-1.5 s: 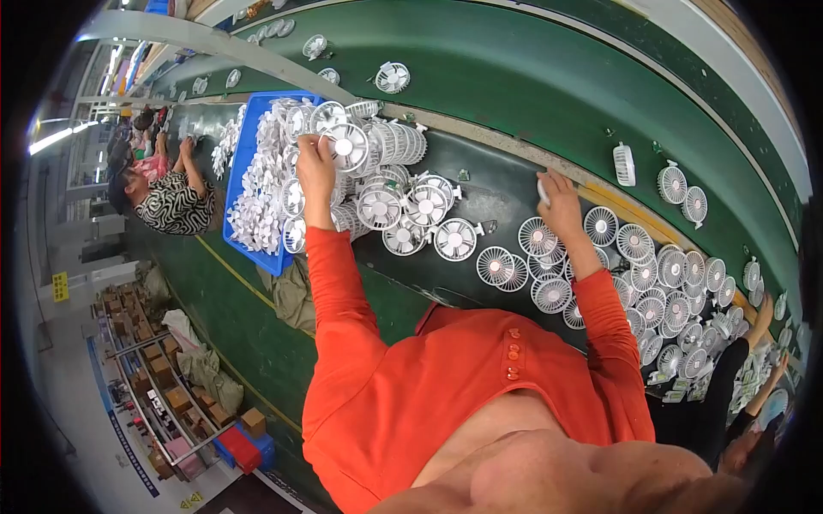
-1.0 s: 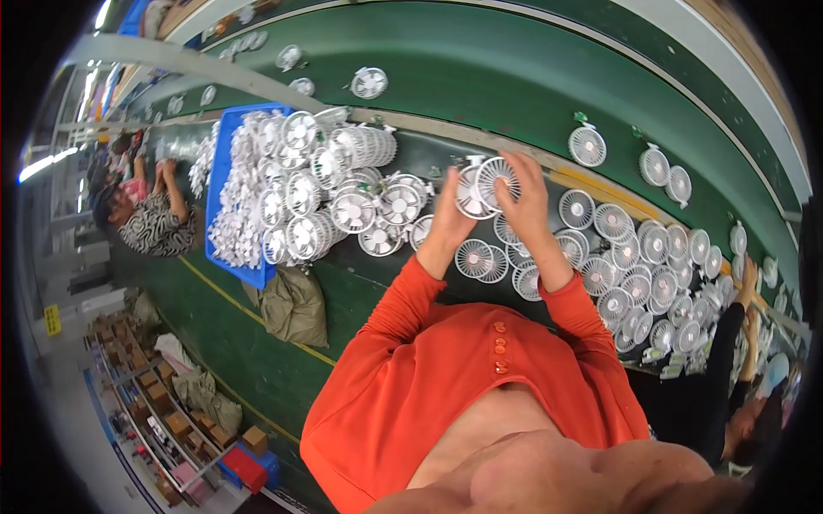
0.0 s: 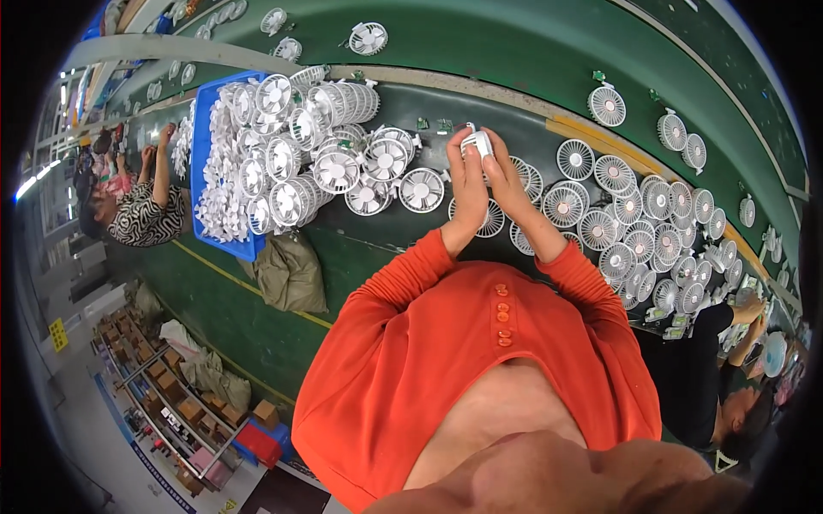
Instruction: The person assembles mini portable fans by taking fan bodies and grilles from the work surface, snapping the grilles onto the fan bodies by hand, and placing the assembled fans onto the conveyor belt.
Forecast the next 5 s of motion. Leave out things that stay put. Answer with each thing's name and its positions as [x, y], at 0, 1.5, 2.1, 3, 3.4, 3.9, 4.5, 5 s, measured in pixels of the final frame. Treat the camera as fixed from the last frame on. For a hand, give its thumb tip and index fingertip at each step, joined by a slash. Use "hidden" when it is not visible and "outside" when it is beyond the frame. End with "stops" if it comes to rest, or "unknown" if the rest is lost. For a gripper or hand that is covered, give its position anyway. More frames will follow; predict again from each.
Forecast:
white mini fan body: [473, 148] [701, 118] stops
round white fan grille: [482, 145] [701, 118] stops
white mini fan body: [386, 158] [483, 162] [487, 142] [678, 124] stops
round white fan grille: hidden [501, 164] [496, 141] [678, 124] stops
white mini fan body: [368, 39] [368, 39] [368, 39] [440, 48] [504, 100] [501, 152] [504, 145] [502, 132]
round white fan grille: [575, 159] [575, 159] [575, 159] [579, 156] [583, 132] [539, 158] [530, 153] [516, 135]
left hand: [467, 149]/[469, 133] [453, 151]/[469, 151] [476, 147]/[466, 124] [430, 51]/[420, 57] [491, 82]/[492, 83] [481, 126]/[504, 129] [480, 129]/[489, 119] [479, 127]/[478, 114]
right hand: [482, 159]/[481, 133] [470, 187]/[478, 141] [490, 141]/[475, 123] [568, 155]/[584, 130] [563, 132]/[571, 130] [497, 171]/[513, 142] [485, 154]/[499, 121] [487, 154]/[504, 118]

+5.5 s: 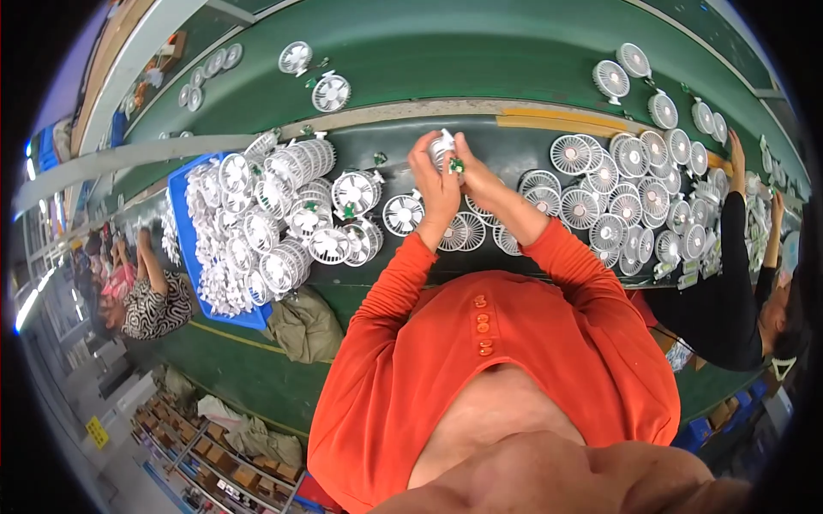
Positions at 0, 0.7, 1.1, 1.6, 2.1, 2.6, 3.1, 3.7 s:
white mini fan body: [441, 152] [485, 91] [588, 95] stops
round white fan grille: [447, 150] [491, 91] [588, 95] stops
white mini fan body: [331, 93] [331, 93] [358, 84] [395, 90] [443, 156] [444, 160] [503, 75] [567, 73]
round white fan grille: [450, 231] [450, 231] [445, 230] [462, 149] [450, 154] [449, 160] [510, 77] [567, 73]
white mini fan body: [296, 58] [296, 58] [296, 58] [296, 58] [296, 58] [296, 58] [296, 58] [371, 32]
left hand: [448, 155]/[432, 137] [421, 100]/[401, 79] [355, 93]/[342, 81] [373, 90]/[366, 86] [419, 143]/[443, 141] [421, 161]/[434, 158] [428, 106]/[416, 93] [375, 42]/[380, 34]
right hand: [458, 134]/[430, 152] [489, 74]/[491, 73] [448, 256]/[432, 226] [453, 175]/[462, 132] [437, 185]/[435, 141] [442, 181]/[442, 149] [493, 85]/[518, 62] [478, 203]/[473, 171]

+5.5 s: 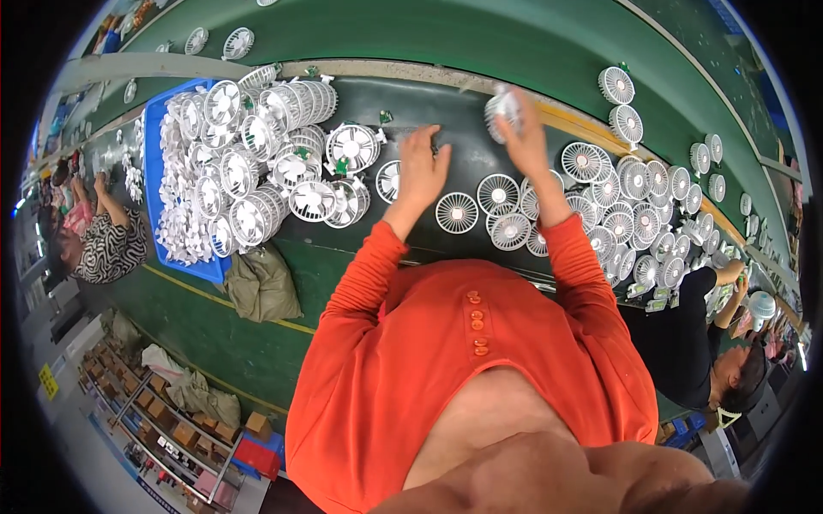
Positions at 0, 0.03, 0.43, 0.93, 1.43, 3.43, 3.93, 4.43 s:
white mini fan body: [502, 116] [515, 107] [599, 109] [599, 109] [599, 109] hidden hidden hidden
round white fan grille: [507, 116] [520, 107] [599, 108] [599, 108] [599, 108] hidden hidden hidden
white mini fan body: [391, 181] [391, 181] [416, 175] [444, 162] [448, 152] hidden hidden hidden
round white fan grille: [457, 212] [457, 212] [450, 214] [457, 164] [454, 153] hidden hidden hidden
round white fan grille: hidden hidden hidden hidden hidden hidden [525, 53] [549, 75]
round white fan grille: hidden hidden hidden hidden hidden hidden [394, 49] [414, 46]
round white fan grille: hidden hidden hidden hidden hidden hidden [459, 73] [474, 177]
round white fan grille: hidden hidden hidden hidden hidden hidden [481, 45] [495, 124]
left hand: [437, 148]/[435, 130] [431, 153]/[431, 131] [404, 159]/[401, 153] [432, 145]/[435, 142] [427, 139]/[442, 135] outside [457, 96]/[456, 71] [445, 67]/[436, 48]
right hand: [492, 123]/[508, 97] [506, 115]/[528, 89] [454, 241]/[434, 208] [443, 187]/[454, 138] [438, 173]/[453, 130] outside [483, 67]/[472, 40] [497, 75]/[503, 42]

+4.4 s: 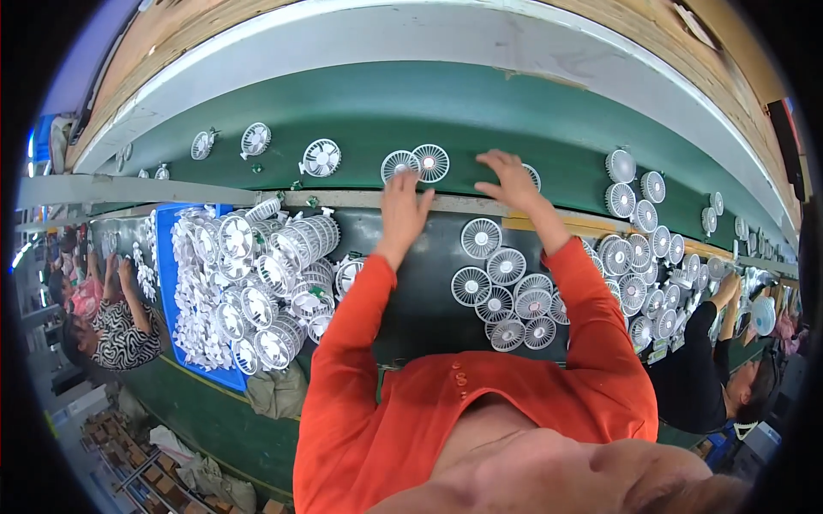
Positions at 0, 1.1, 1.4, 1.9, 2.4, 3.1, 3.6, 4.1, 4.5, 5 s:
white mini fan body: [321, 158] [348, 154] [381, 155] [464, 228] [453, 271] [461, 262] [449, 246] [501, 173] [602, 178] [602, 178]
round white fan grille: [523, 180] [534, 203] [515, 205] [485, 205] [471, 253] [473, 250] [456, 237] [508, 172] [602, 178] [602, 178]
round white fan grille: [400, 170] [453, 302] stops
round white fan grille: [430, 163] [430, 163] [430, 163] [430, 163] [430, 163] [430, 163] [430, 163] [430, 163] [474, 210] [470, 210]
white mini fan body: hidden hidden hidden [254, 310] [254, 310] [254, 310] [254, 310] [254, 310] [259, 298] [219, 274]
left hand: [430, 192]/[420, 174] [340, 161]/[317, 164] [356, 155]/[348, 149] [447, 231]/[444, 215] [420, 277]/[433, 271] [430, 311]/[418, 292] [437, 310]/[426, 293] [338, 282]/[319, 264] [255, 286]/[262, 273] [199, 289]/[185, 276]
right hand: [477, 190]/[478, 156] [524, 214]/[523, 190] [509, 213]/[510, 202] [489, 235]/[494, 208] [459, 295]/[459, 264] [466, 281]/[443, 277] [448, 279]/[430, 285] [506, 197]/[512, 182] [456, 251]/[458, 217] [454, 257]/[460, 225]

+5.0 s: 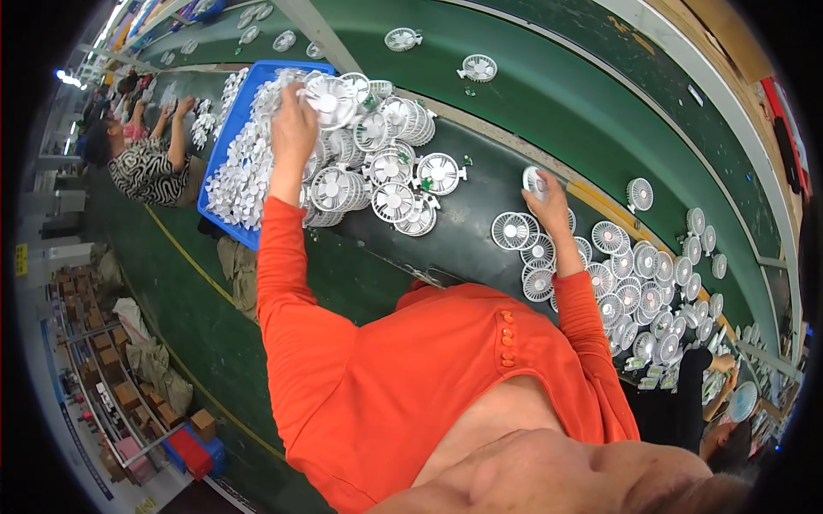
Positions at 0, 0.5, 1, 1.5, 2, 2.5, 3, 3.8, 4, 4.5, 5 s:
round white fan grille: [535, 184] [501, 202] [492, 190] [573, 170] [606, 180] stops
round white fan grille: hidden [545, 199] [545, 199] [545, 199] [524, 200] [546, 174] [501, 188] [550, 164] [610, 167] stops
white mini fan body: [329, 100] [491, 201] [484, 189] [570, 169] [606, 180] stops
white mini fan body: [478, 68] [478, 68] [478, 68] [478, 68] [505, 71] [541, 164] [509, 190] [543, 168] [610, 167] stops
left hand: [304, 102]/[298, 85] [473, 178]/[495, 185] [487, 188]/[493, 175] [509, 132]/[506, 132] [485, 81]/[469, 81] [524, 145]/[524, 146] [515, 169]/[533, 179] [519, 193]/[509, 180] [513, 222]/[507, 207] [509, 247]/[509, 227] [497, 173]/[497, 165]
right hand: [522, 195]/[537, 172] [487, 222]/[508, 180] [497, 204]/[509, 175] [563, 168]/[587, 153] [520, 206]/[532, 181] [542, 171]/[555, 173] [495, 206]/[506, 173] [539, 167]/[539, 152] [595, 159]/[610, 149] [513, 244]/[511, 217] [522, 238]/[527, 222]

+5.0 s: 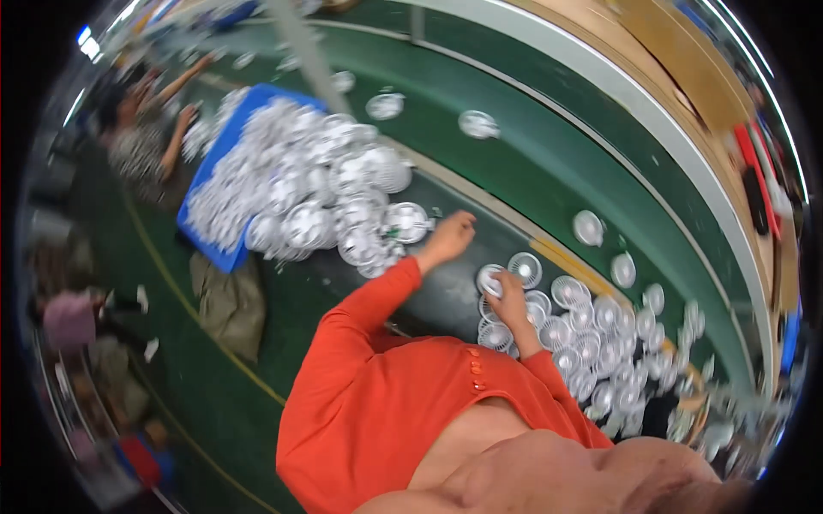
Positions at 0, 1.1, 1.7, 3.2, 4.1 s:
white mini fan body: [477, 125] [496, 198] [483, 273] [589, 231] [589, 231]
round white fan grille: [492, 280] [546, 265] [506, 287] [590, 230] [590, 230]
white mini fan body: [385, 105] [385, 105] [385, 105] [449, 133] [501, 244]
round white fan grille: [525, 270] [525, 270] [525, 270] [523, 277] [513, 244]
left hand: [469, 229]/[470, 221] [485, 182]/[482, 179] [474, 236]/[489, 245] [434, 143]/[423, 126] [495, 224]/[507, 232]
right hand: [487, 294]/[493, 278] [521, 255]/[520, 252] [472, 268]/[488, 243] [514, 281]/[538, 258] [496, 257]/[512, 245]

